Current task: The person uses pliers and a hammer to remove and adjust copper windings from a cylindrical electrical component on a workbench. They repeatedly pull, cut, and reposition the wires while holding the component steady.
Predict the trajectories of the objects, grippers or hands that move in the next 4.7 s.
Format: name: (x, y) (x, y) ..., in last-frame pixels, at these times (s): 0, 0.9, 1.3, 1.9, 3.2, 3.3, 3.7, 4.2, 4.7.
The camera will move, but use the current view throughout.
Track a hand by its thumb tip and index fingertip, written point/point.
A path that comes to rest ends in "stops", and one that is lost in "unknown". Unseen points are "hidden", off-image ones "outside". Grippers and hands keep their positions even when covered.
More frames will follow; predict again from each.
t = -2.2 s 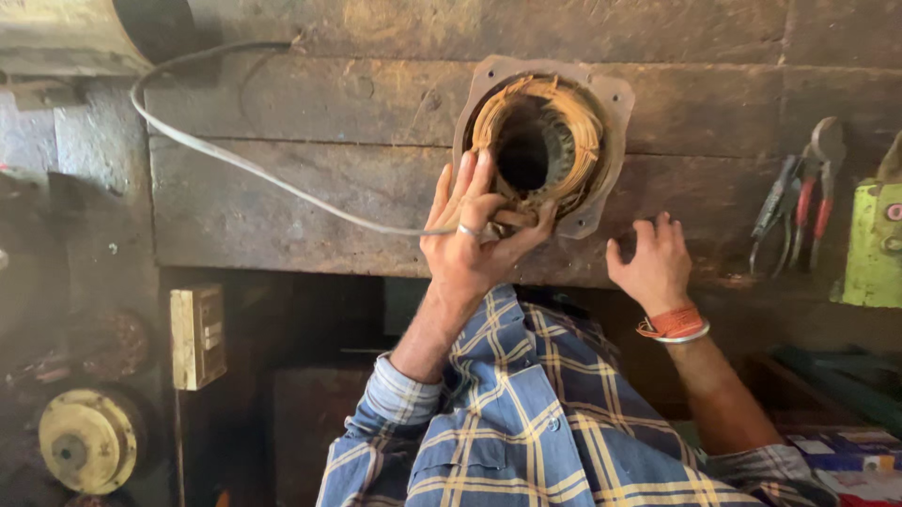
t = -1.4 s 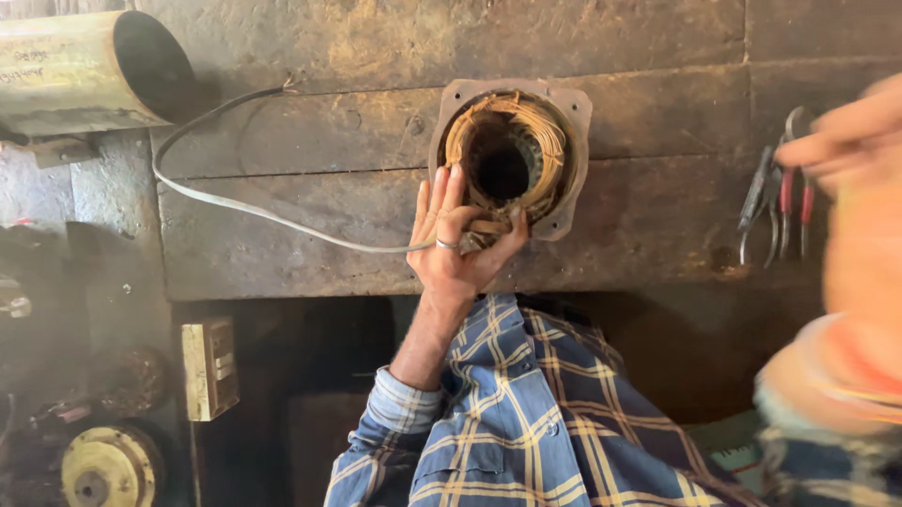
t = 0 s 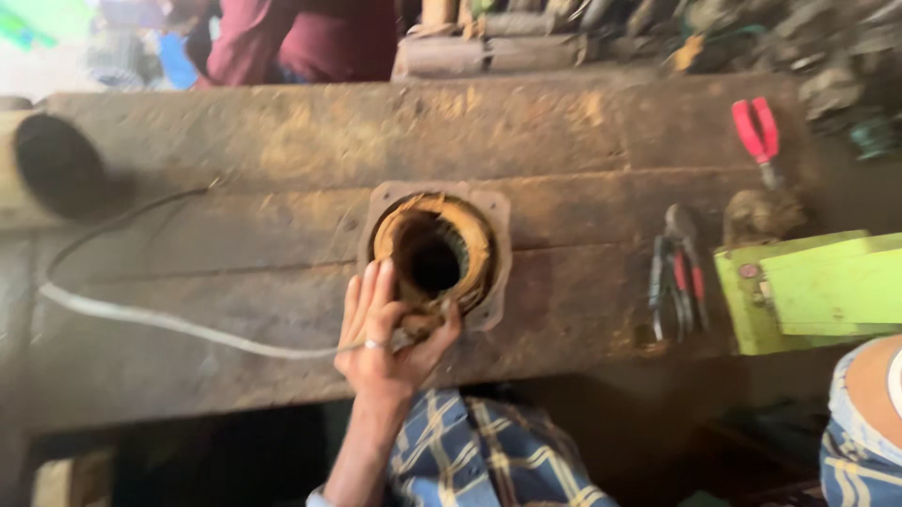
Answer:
motor stator with copper windings: (437, 256) (448, 241) (449, 241) (455, 236) (449, 232) stops
silver cutting pliers: (668, 293) (668, 293) (668, 293) (684, 265) (386, 262) (386, 264) (381, 266) (372, 284) (357, 307)
grey lead cable with sleeved end: (169, 324) (210, 308) (245, 321) (241, 323) (230, 321) (229, 319) (223, 318) (231, 320) (234, 326)
left hand: (448, 300)/(409, 305) (458, 284)/(420, 285) (459, 290)/(423, 286) (467, 310)/(439, 315) (461, 311)/(438, 314) stops
right hand: (566, 324)/(565, 305) (734, 242)/(738, 244) (674, 284)/(692, 276) (690, 302)/(680, 288) (506, 220)/(494, 191) (503, 216)/(487, 191) (481, 217)/(469, 188) (492, 205)/(516, 186) (506, 218)/(528, 219)

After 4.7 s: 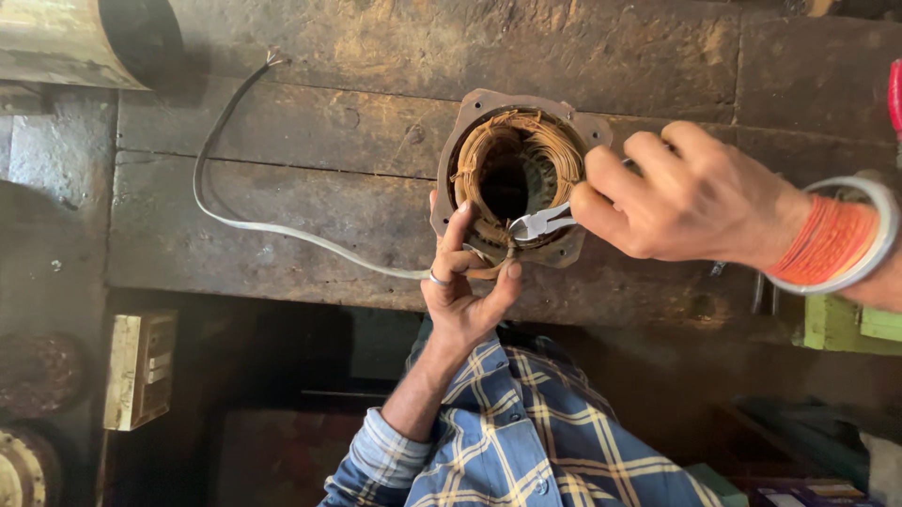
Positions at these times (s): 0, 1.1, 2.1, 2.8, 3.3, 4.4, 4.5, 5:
silver cutting pliers: (550, 220) (562, 245) (578, 243) (553, 221) (598, 250) (683, 292) (701, 294) (684, 301)
grey lead cable with sleeved end: (275, 228) (264, 230) (273, 213) (264, 210) (261, 209) (235, 249) (229, 252) (232, 244)
left hand: (516, 265)/(485, 259) (517, 264)/(481, 256) (520, 262)/(481, 267) (520, 267)/(483, 274) (518, 266)/(473, 267) (482, 226)/(416, 220) (455, 223)/(390, 211) (394, 184)/(372, 152)
right hand: (607, 173)/(633, 179) (619, 255)/(618, 223) (670, 249)/(623, 283) (650, 232)/(645, 250) (646, 307)/(586, 288) (640, 315)/(627, 292) (650, 323)/(640, 293) (653, 326)/(643, 285)

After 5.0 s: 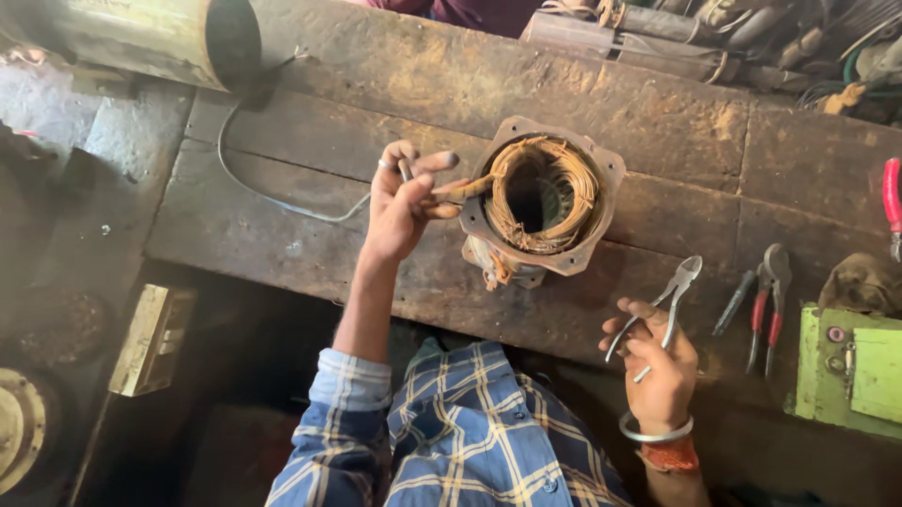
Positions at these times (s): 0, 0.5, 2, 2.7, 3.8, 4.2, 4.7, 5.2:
motor stator with copper windings: (540, 199) (545, 207) (535, 178) (525, 180) (507, 180) (513, 172) (517, 173) (533, 193)
silver cutting pliers: (667, 300) (623, 314) (617, 312) (555, 154) (518, 8) (536, 82) (553, 153) (577, 187)
grey lead cable with sleeved end: (282, 204) (287, 206) (297, 164) (299, 174) (303, 172) (301, 156) (293, 155) (301, 162)
left hand: (427, 178)/(414, 149) (435, 213)/(432, 165) (488, 203)/(447, 155) (485, 205)/(445, 175) (486, 222)/(463, 176) (485, 204)/(442, 194) (478, 204)/(429, 194) (479, 223)/(434, 206)
right hand: (640, 343)/(634, 305) (620, 322)/(619, 328) (608, 315)/(632, 303) (616, 152)/(599, 128) (514, 114)/(515, 79) (558, 114)/(572, 88) (600, 140)/(620, 144) (647, 197)/(624, 187)

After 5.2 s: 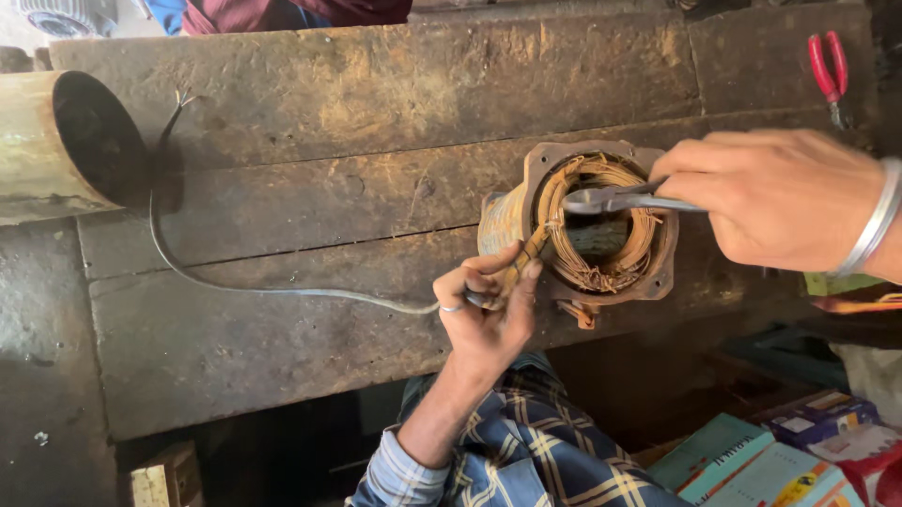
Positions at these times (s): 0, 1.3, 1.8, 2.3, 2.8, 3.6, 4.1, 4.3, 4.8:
motor stator with copper windings: (589, 225) (594, 217) (613, 215) (596, 201) (590, 202) (579, 197) (589, 204) stops
silver cutting pliers: (623, 200) (651, 166) (740, 246) (661, 160) (595, 139) (568, 149) (589, 147) stops
grey lead cable with sleeved end: (289, 292) (278, 289) (389, 288) (408, 263) (354, 281) (339, 274) (338, 285) (340, 289) (344, 292)
left hand: (531, 272)/(481, 276) (525, 251)/(471, 250) (507, 173)/(440, 132) (547, 190)/(425, 198) (552, 201)/(407, 215) (553, 206)/(425, 222) (560, 208)/(430, 201) (560, 210)/(420, 208) (562, 210)/(428, 207)
right hand: (717, 198)/(677, 189) (708, 190)/(678, 187) (745, 279)/(724, 263) (721, 166)/(671, 158) (679, 110)/(644, 123) (642, 127)/(656, 123) (660, 130)/(624, 113) (660, 132)/(657, 117) (650, 153)/(652, 143)

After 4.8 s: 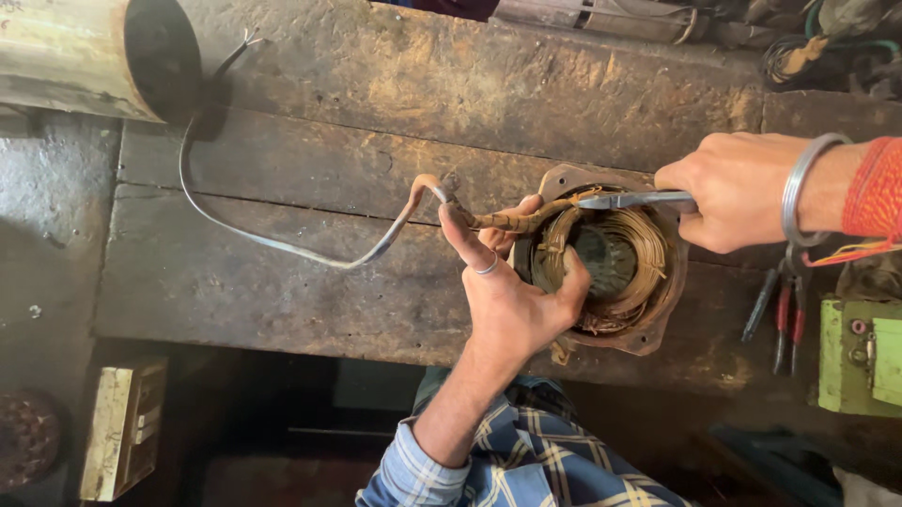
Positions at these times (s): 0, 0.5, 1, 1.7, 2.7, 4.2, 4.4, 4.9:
motor stator with copper windings: (598, 261) (598, 269) (551, 275) (561, 297) (554, 285) (560, 299) (549, 292) (545, 272)
silver cutting pliers: (631, 200) (644, 215) (648, 296) (626, 322) (631, 311) (625, 316) (633, 321) (685, 274)
grey lead cable with sleeved end: (324, 261) (320, 246) (360, 151) (375, 165) (377, 153) (420, 169) (399, 158) (399, 158)
left hand: (570, 252)/(430, 206) (565, 246)/(451, 151) (590, 232)/(631, 33) (617, 201)/(593, 197) (600, 232)/(597, 169) (619, 249)/(611, 202) (583, 255)/(584, 201) (613, 281)/(608, 234)
right hand: (695, 222)/(702, 213) (676, 284)/(722, 279) (666, 360)/(660, 350) (620, 354)/(630, 350) (667, 381)/(629, 357) (624, 371)/(625, 356) (646, 381)/(634, 347) (739, 322)/(725, 285)

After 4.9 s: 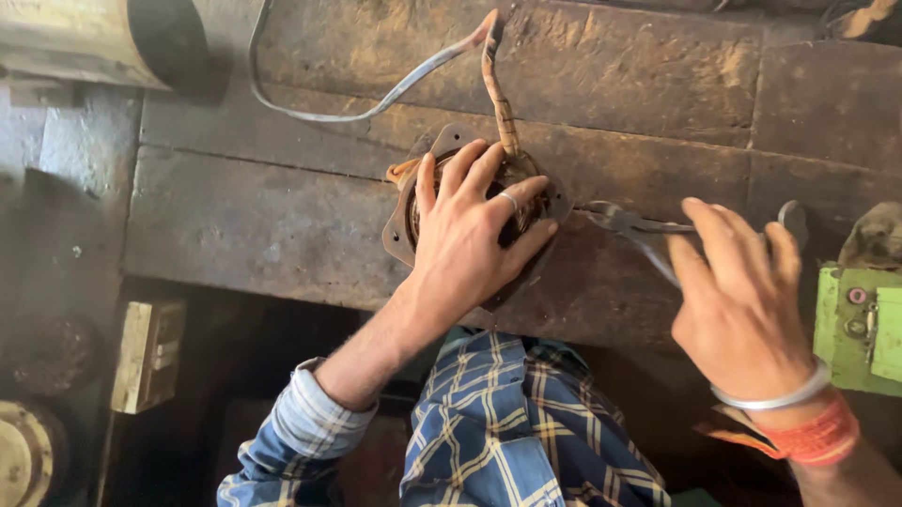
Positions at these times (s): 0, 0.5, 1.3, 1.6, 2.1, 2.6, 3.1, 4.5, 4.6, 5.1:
silver cutting pliers: (637, 230) (613, 192) (596, 185) (590, 195) (592, 190) (594, 246) (589, 239) (563, 267) (566, 264) (571, 244)
left hand: (548, 231)/(541, 181) (526, 203)/(523, 187) (523, 200)/(517, 177) (523, 200)/(517, 179) (525, 200)/(517, 178) (526, 208)/(523, 184) (529, 209)/(528, 190) (530, 222)/(530, 202) stops
right hand: (696, 283)/(679, 241) (672, 196)/(675, 171) (650, 170)/(672, 149) (638, 179)/(669, 163) (655, 187)/(662, 146) (670, 317)/(586, 283) (668, 291)/(582, 273) (580, 331)/(546, 320) (607, 328)/(555, 304) (614, 290)/(585, 296)

